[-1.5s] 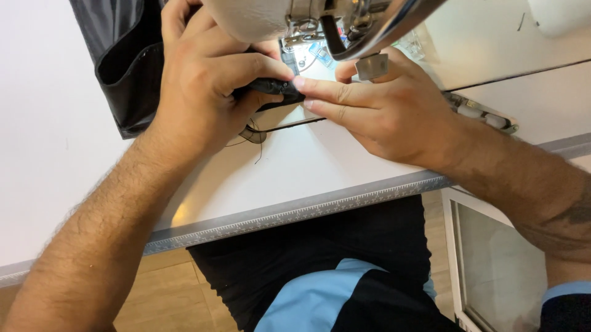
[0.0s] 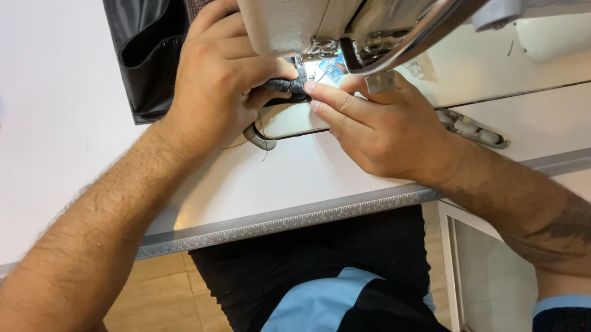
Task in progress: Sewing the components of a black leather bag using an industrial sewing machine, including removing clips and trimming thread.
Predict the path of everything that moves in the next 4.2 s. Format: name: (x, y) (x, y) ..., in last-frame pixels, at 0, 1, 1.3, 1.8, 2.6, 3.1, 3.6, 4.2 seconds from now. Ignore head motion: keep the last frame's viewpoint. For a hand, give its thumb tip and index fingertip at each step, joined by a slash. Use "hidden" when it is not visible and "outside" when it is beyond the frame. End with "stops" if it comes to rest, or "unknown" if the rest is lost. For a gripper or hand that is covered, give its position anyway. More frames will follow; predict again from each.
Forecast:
black bag with brown strap: (152, 55) (159, 52) (157, 50) (154, 57) (148, 56) (144, 62) stops
left hand: (301, 71)/(290, 75) (292, 81)/(289, 69) (295, 84)/(290, 70) (289, 90)/(281, 72) (287, 74)/(281, 62) (280, 73)/(277, 52) (278, 66)/(278, 53) (281, 66)/(278, 48)
right hand: (326, 112)/(315, 104) (317, 135)/(298, 102) (319, 133)/(309, 108) (321, 134)/(313, 102) (325, 125)/(321, 107) (327, 123)/(320, 107) (326, 120)/(319, 106) (334, 112)/(321, 106)

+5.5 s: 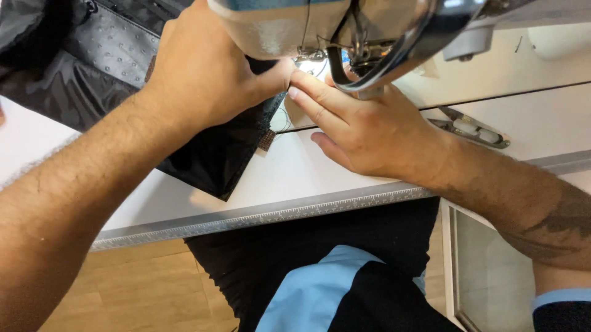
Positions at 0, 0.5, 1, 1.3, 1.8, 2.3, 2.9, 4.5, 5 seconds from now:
black bag with brown strap: (129, 83) (125, 83) (126, 79) (127, 82) (127, 80) (131, 87) (136, 95) hidden hidden
left hand: (288, 60)/(263, 38) (291, 59)/(259, 13) (283, 58)/(263, 11) (283, 55)/(270, 5) (286, 55)/(273, 9) unknown
right hand: (317, 129)/(296, 87) (315, 126)/(299, 88) (333, 122)/(326, 103) (357, 115)/(360, 84) (352, 109)/(358, 76) (353, 107)/(357, 72) (367, 101)/(372, 82) (366, 110)/(369, 89) (382, 119)/(387, 96)

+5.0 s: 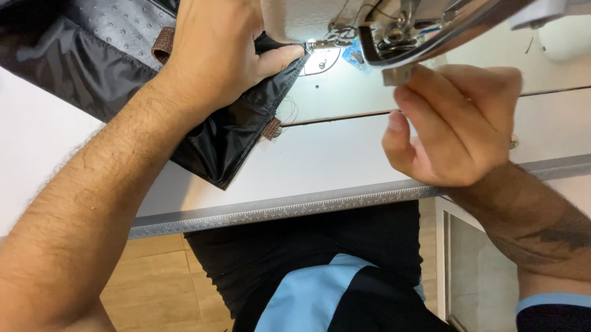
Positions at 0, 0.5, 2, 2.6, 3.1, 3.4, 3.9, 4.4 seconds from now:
black bag with brown strap: hidden (134, 72) (210, 168) (200, 159) (195, 147) (194, 141) stops
right hand: (397, 115)/(402, 92) (407, 105)/(424, 63) (336, 115)/(320, 92) (333, 120)/(317, 90) (332, 120)/(317, 87) (358, 110)/(352, 103) (335, 132)/(326, 119) (347, 148)/(346, 139)

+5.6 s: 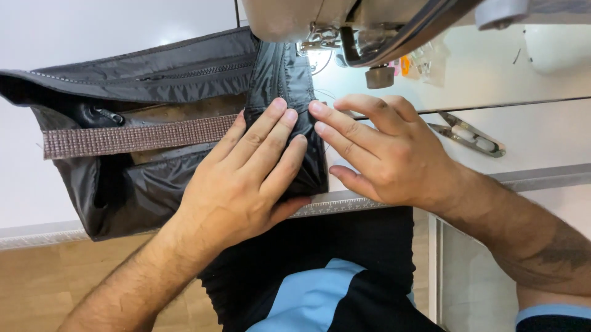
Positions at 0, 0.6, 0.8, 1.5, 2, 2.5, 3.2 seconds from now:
black bag with brown strap: (175, 134) (167, 111) (163, 105) (162, 85) (161, 79) (161, 72) (155, 66)
left hand: (315, 195)/(299, 139) (308, 184)/(291, 121) (303, 178)/(290, 113) (296, 159)/(281, 94) (294, 150)/(283, 83) (291, 145)/(281, 77) (292, 144)/(282, 78)
right hand: (323, 161)/(317, 123) (320, 160)/(315, 110) (319, 157)/(314, 106) (350, 149)/(359, 101) (343, 141)/(368, 84) (345, 138)/(370, 82) (361, 142)/(379, 104)

